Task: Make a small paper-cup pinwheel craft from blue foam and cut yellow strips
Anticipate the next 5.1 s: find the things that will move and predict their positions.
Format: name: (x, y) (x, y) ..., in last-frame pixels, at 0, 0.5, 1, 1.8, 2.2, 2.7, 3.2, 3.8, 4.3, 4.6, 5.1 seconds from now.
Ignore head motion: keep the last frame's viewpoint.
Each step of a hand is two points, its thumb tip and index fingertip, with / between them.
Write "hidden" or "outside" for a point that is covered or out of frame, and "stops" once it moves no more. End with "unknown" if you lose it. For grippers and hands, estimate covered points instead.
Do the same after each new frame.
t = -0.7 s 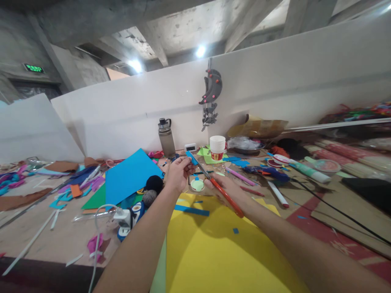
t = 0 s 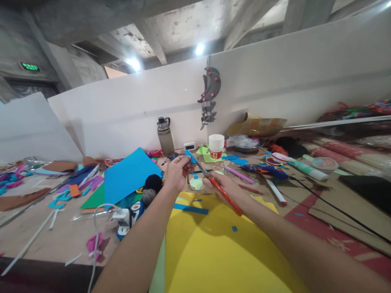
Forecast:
large scissors with orange and yellow handles: (210, 178) (210, 178) (209, 178) (210, 179) (209, 178) (209, 178) (209, 179) (210, 179) (214, 174) (216, 171) (217, 170)

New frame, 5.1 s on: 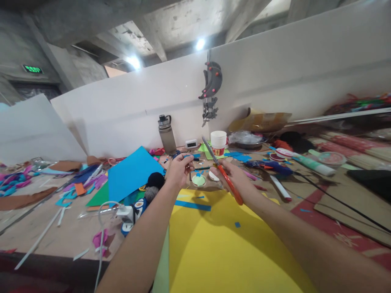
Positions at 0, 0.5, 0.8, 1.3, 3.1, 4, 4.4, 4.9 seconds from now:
large scissors with orange and yellow handles: (219, 166) (218, 166) (214, 171) (214, 172) (214, 171) (212, 173) stops
right hand: (211, 170)/(211, 167) (210, 170)/(209, 162) (206, 176)/(208, 176) (205, 175)/(212, 180) (207, 173)/(216, 181) (205, 181)/(212, 184) stops

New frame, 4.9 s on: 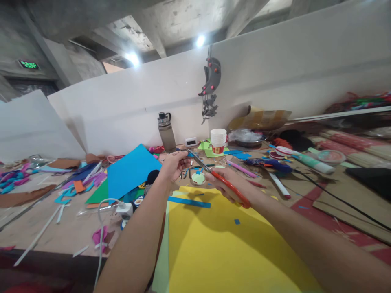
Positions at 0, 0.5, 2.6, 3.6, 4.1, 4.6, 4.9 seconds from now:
left hand: (188, 152)/(188, 153) (192, 150)/(189, 154) (197, 155)/(196, 155) (194, 155)/(192, 157) (193, 153)/(190, 154) (193, 152)/(191, 153) (196, 151)/(194, 153)

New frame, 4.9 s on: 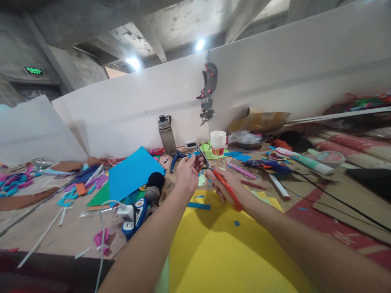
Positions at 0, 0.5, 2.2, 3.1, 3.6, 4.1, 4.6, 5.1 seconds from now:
large scissors with orange and yellow handles: (213, 170) (213, 170) (219, 216) stops
small blue foam piece: (197, 155) (195, 155) (191, 163) (196, 170) (195, 170) (195, 170) (193, 167) (190, 165)
dark blue glue gun with orange trigger: (275, 167) (275, 167) (275, 167) (275, 167) (275, 153) (276, 140) (231, 151) (225, 164)
left hand: (195, 154)/(194, 155) (196, 155)/(194, 156) (192, 161)/(190, 163) (195, 171)/(194, 173) (195, 171)/(194, 173) (195, 171)/(194, 173) (194, 168)/(193, 171) (193, 162)/(190, 166)
right hand: (205, 174)/(212, 180) (205, 174)/(213, 181) (222, 183)/(222, 187) (274, 157)/(281, 165) unknown

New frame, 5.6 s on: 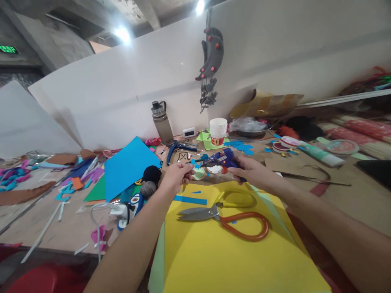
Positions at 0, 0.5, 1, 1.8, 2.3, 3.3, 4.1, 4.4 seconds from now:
dark blue glue gun with orange trigger: (224, 160) (217, 164) (217, 166) (215, 167) stops
right hand: (227, 168)/(227, 168) (221, 172)/(217, 165) (222, 173)/(221, 171) stops

